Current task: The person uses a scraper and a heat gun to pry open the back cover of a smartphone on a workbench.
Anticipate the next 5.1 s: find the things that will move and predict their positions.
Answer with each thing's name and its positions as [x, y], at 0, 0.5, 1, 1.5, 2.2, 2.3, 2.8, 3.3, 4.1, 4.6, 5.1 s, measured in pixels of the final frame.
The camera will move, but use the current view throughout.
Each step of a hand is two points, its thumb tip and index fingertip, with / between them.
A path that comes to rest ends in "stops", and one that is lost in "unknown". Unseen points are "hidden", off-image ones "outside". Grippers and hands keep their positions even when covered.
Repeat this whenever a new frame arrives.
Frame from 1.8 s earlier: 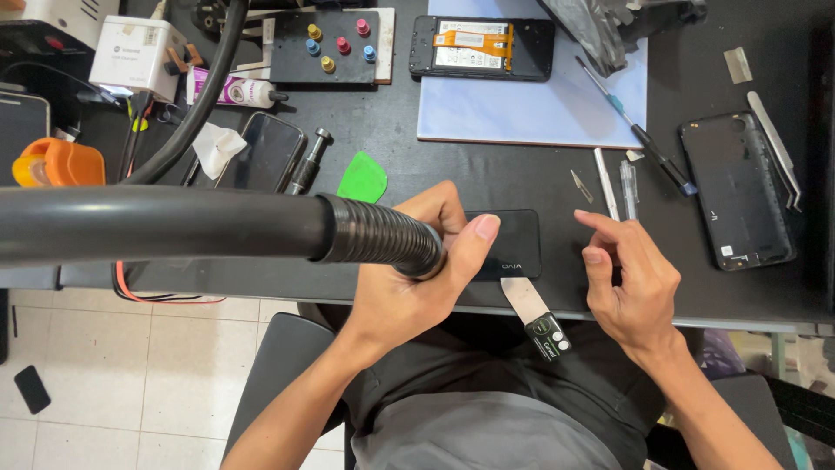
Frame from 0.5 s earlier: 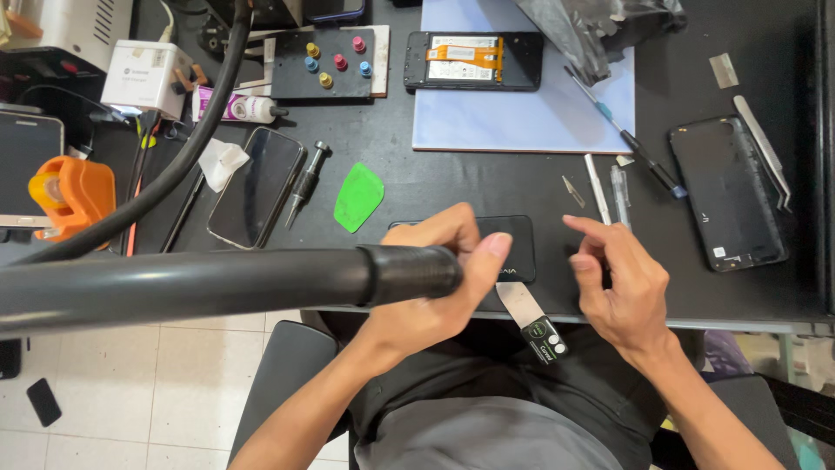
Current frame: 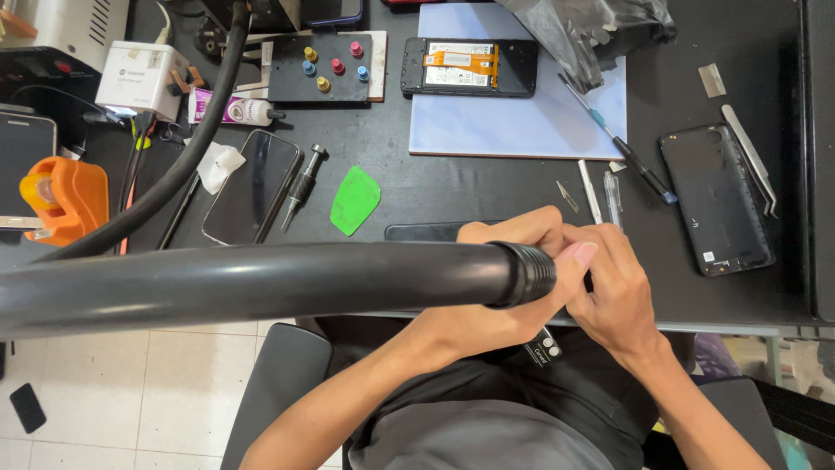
black heat gun with hose: [524, 274] [497, 260] [443, 226] [428, 203] [488, 171] [482, 171] [470, 168] [451, 166] [407, 146] [413, 148] [458, 163]
black Vivo smartphone: [457, 248] [469, 250] [501, 234] [493, 195] [461, 192] stops
metal scraper with black label: [535, 336] [538, 330] [537, 314] [521, 271] stops
left hand: [586, 257]/[532, 279] [566, 242]/[518, 266] [525, 209]/[475, 239] [508, 187]/[467, 220] [561, 158]/[513, 192] [553, 159]/[506, 193] [536, 158]/[487, 191] [514, 161]/[468, 192] [470, 160]/[416, 188] [478, 163]/[425, 191] [524, 163]/[477, 191]
right hand: [561, 259]/[566, 234] [543, 273]/[547, 240] [535, 287]/[521, 217] [533, 239]/[512, 167] [615, 205]/[623, 175] [617, 203]/[625, 176] [612, 206]/[622, 183] stops

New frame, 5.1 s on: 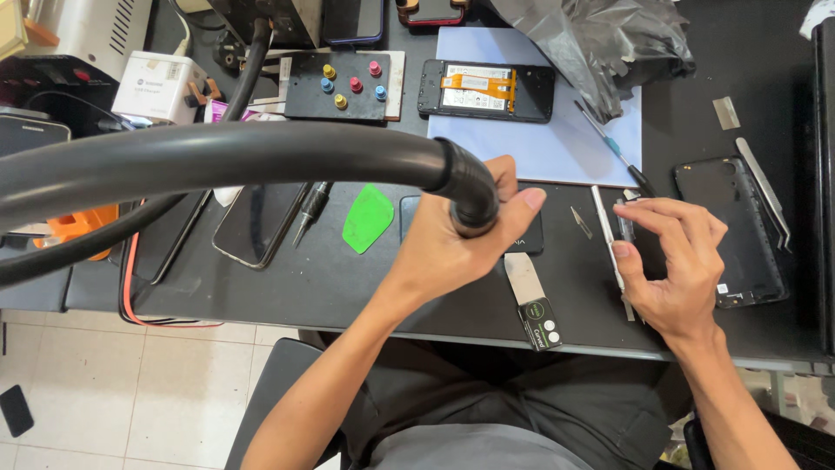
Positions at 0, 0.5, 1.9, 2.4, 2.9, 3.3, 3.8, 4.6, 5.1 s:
black heat gun with hose: [472, 193] [509, 203] [473, 193] [449, 188] [428, 181] [410, 179] [383, 175] [472, 194] [505, 199]
left hand: [538, 198]/[490, 221] [578, 203]/[521, 227] [547, 196]/[498, 221] [524, 195]/[475, 221] [506, 192]/[452, 219] [484, 201]/[432, 222] [463, 191]/[413, 216] [543, 205]/[492, 226] [578, 206]/[526, 227]

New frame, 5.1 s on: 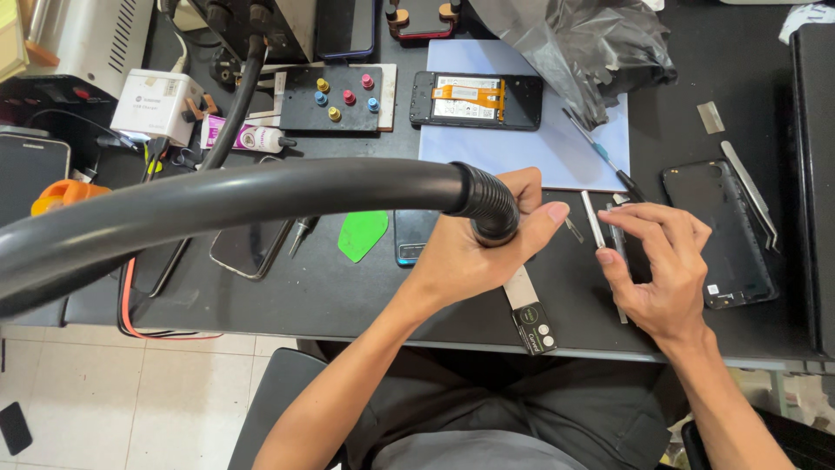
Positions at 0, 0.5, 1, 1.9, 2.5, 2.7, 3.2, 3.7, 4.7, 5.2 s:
black heat gun with hose: [492, 206] [488, 207] [446, 209] [380, 208] [369, 197] [390, 200] [428, 206] [473, 217] [441, 207] [390, 208]
left hand: [562, 212]/[513, 233] [563, 206]/[509, 229] [523, 204]/[475, 230] [460, 209]/[415, 234] [447, 214]/[397, 236] [465, 215]/[417, 237] [500, 216]/[455, 236] [547, 218]/[497, 241] [515, 213]/[466, 235] [468, 210]/[422, 234]

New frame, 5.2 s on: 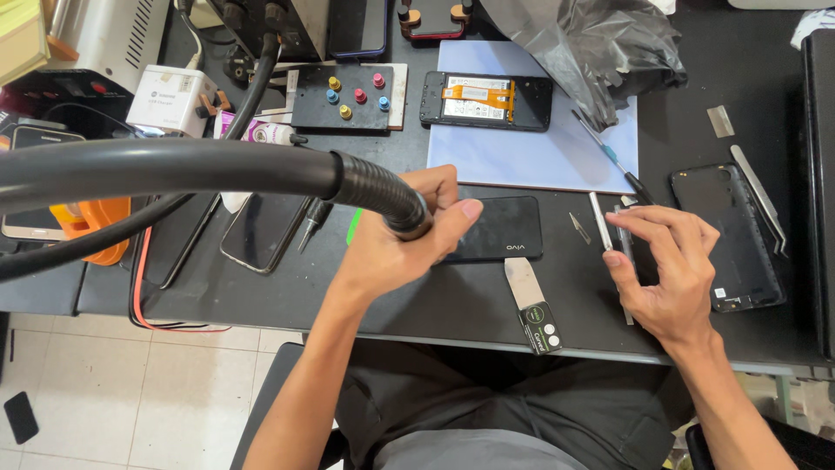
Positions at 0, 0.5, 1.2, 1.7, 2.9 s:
black heat gun with hose: [401, 202] [388, 195] [430, 203] [466, 212] [431, 206]
left hand: [477, 207]/[432, 229] [459, 213]/[407, 231] [500, 219]/[450, 233] [537, 223]/[488, 236] [505, 215]/[458, 235]

